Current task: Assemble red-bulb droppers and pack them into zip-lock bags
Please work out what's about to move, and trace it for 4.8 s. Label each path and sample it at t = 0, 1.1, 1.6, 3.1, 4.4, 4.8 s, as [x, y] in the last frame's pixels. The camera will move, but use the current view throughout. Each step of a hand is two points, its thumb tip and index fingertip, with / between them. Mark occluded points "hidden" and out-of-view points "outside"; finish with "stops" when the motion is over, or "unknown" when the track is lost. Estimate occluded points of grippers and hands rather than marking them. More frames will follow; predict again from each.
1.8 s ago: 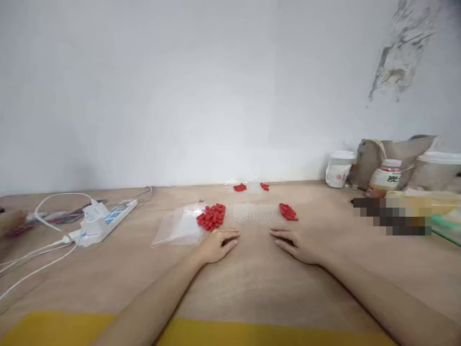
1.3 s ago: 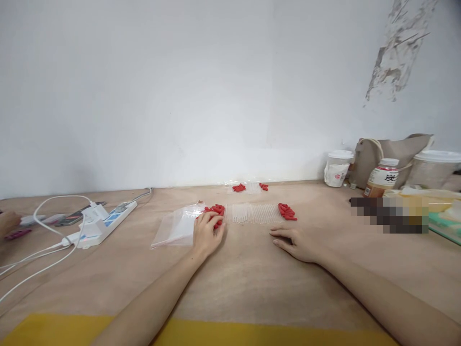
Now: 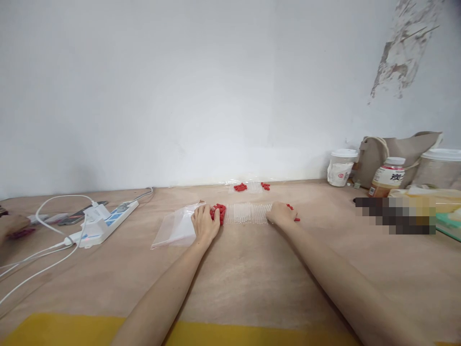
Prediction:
left hand: [216, 210]/[215, 211] [246, 230]/[248, 228] [249, 234]/[251, 232] [251, 237]/[252, 240] [250, 238]/[251, 232] [250, 236]/[250, 235]
right hand: [272, 215]/[273, 214] [274, 230]/[272, 234] [272, 232]/[269, 236] [266, 234]/[266, 241] stops

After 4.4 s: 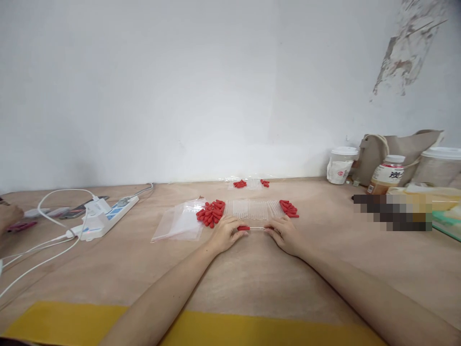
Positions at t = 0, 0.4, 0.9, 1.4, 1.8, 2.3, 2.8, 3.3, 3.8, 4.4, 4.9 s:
red rubber bulb: [243, 228] [243, 228] [268, 194] [283, 198] [297, 201] stops
clear glass dropper tube: [257, 228] [256, 228] [279, 202] [300, 211] stops
red rubber bulb: hidden hidden hidden hidden hidden hidden hidden hidden [276, 203] [265, 223] [264, 230]
left hand: [249, 233]/[249, 228] [248, 231]/[248, 230] [238, 223]/[238, 210] [222, 219]/[218, 210] [224, 221]/[218, 209] [224, 221]/[218, 209] [226, 220]/[223, 212] [236, 205]/[229, 205] [233, 208]/[230, 207] [234, 226]/[241, 224] [236, 228]/[245, 228]
right hand: [268, 229]/[265, 231] [266, 229]/[264, 232] [285, 210]/[284, 212] [301, 210]/[302, 214] [304, 207]/[305, 212] [285, 199]/[287, 202] [288, 200]/[288, 201] [282, 201]/[283, 202] [277, 205]/[273, 207] [267, 225]/[268, 221] [265, 232]/[258, 230]

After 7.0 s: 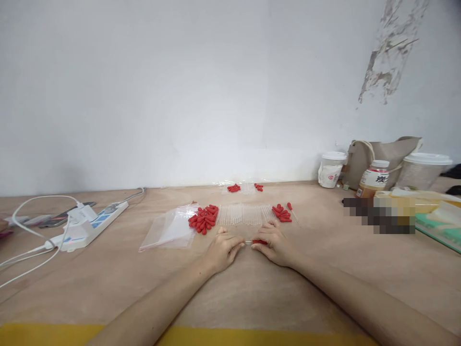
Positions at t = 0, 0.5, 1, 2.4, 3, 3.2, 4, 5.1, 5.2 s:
red rubber bulb: [259, 242] [258, 238] [269, 207] hidden [286, 206] stops
clear glass dropper tube: [247, 243] [248, 240] [268, 235] hidden hidden hidden hidden hidden hidden
red rubber bulb: hidden hidden hidden [280, 206] [257, 231] [255, 237] [260, 230] stops
clear glass dropper tube: hidden hidden hidden hidden hidden hidden [238, 215] [244, 232] [245, 232]
left hand: [243, 243]/[247, 245] [243, 243]/[247, 241] [244, 244]/[245, 230] [242, 244]/[244, 242] [230, 214]/[228, 215] [237, 209]/[230, 209] [233, 215]/[232, 221] [234, 234]/[242, 233] [233, 235]/[243, 231]
right hand: [253, 245]/[253, 246] [258, 230]/[253, 237] [269, 209]/[268, 201] [278, 207]/[283, 211] [263, 230]/[264, 232] [259, 239]/[257, 228] [261, 231]/[258, 233] [258, 236]/[252, 235] [257, 238]/[252, 234]

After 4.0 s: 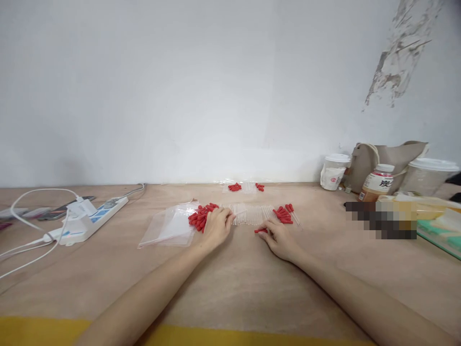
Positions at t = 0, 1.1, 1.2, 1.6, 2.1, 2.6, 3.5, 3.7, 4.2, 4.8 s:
red rubber bulb: [260, 231] [257, 233] [259, 234] [260, 235] [258, 238] [260, 235] [260, 242] [260, 239] [295, 196] [288, 201]
clear glass dropper tube: [238, 214] [244, 232] [245, 232] [247, 234] [246, 238] [247, 237] [248, 242] [248, 240] [286, 214] [295, 216]
left hand: [233, 215]/[232, 220] [234, 234]/[242, 233] [233, 235]/[243, 232] [237, 237]/[246, 236] [238, 239]/[246, 238] [238, 239]/[246, 239] [245, 244]/[247, 246] [245, 241]/[248, 243] [242, 242]/[243, 230] [241, 243]/[243, 234]
right hand: [261, 232]/[259, 233] [258, 237]/[252, 236] [258, 239]/[252, 235] [259, 236]/[253, 236] [258, 239]/[252, 239] [258, 238]/[252, 239] [255, 245]/[254, 246] [255, 243]/[252, 240] [290, 195]/[291, 188] [287, 202]/[287, 199]

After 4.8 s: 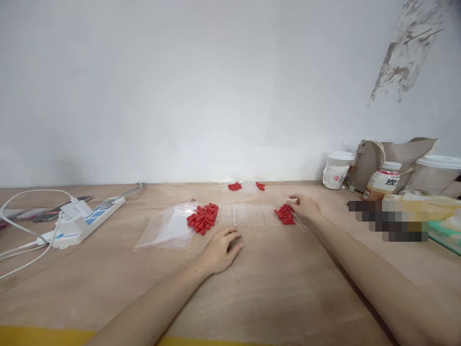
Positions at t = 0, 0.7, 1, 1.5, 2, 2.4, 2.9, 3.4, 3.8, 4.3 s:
red rubber bulb: hidden [273, 210] [257, 233] [258, 237] [261, 228] [260, 232] [260, 236] [260, 239] [261, 240] [264, 240]
left hand: [241, 245]/[244, 236] [238, 237]/[239, 232] [235, 210]/[230, 214] [236, 211]/[232, 212] [238, 233]/[243, 232] [239, 235]/[245, 234] [236, 238]/[247, 235] [238, 242]/[249, 239] [242, 242]/[250, 240] [245, 240]/[243, 243]
right hand: [289, 202]/[289, 199] [275, 212]/[280, 217] [263, 235]/[268, 237] [258, 239]/[261, 239] [265, 230]/[257, 224] [263, 234]/[256, 233] [259, 239]/[253, 239] [259, 242]/[255, 241] [259, 242]/[254, 242] [259, 244]/[258, 242]

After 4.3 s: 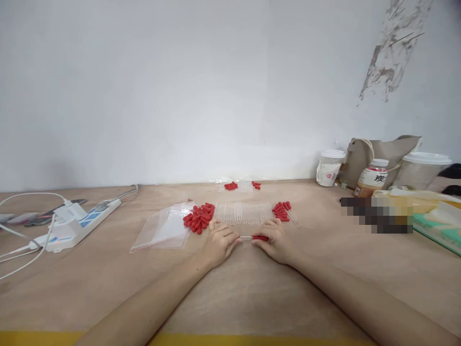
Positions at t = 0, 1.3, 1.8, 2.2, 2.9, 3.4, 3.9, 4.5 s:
red rubber bulb: [259, 237] [256, 233] [286, 193] [285, 197] hidden hidden hidden hidden
clear glass dropper tube: [245, 237] [243, 237] [287, 217] [290, 213] hidden hidden hidden hidden
red rubber bulb: hidden hidden hidden hidden [280, 217] [270, 222] [273, 223] [253, 224]
left hand: [240, 237]/[239, 241] [240, 238]/[238, 244] [241, 237]/[242, 233] [240, 236]/[241, 240] [235, 224]/[233, 221] [235, 210]/[231, 209] [240, 215]/[237, 214] [230, 230]/[235, 231]
right hand: [255, 242]/[254, 240] [258, 239]/[256, 227] [280, 195]/[283, 190] [282, 199]/[285, 199] [278, 220]/[278, 219] [271, 225]/[267, 224] [271, 225]/[268, 224] [254, 226]/[250, 226]

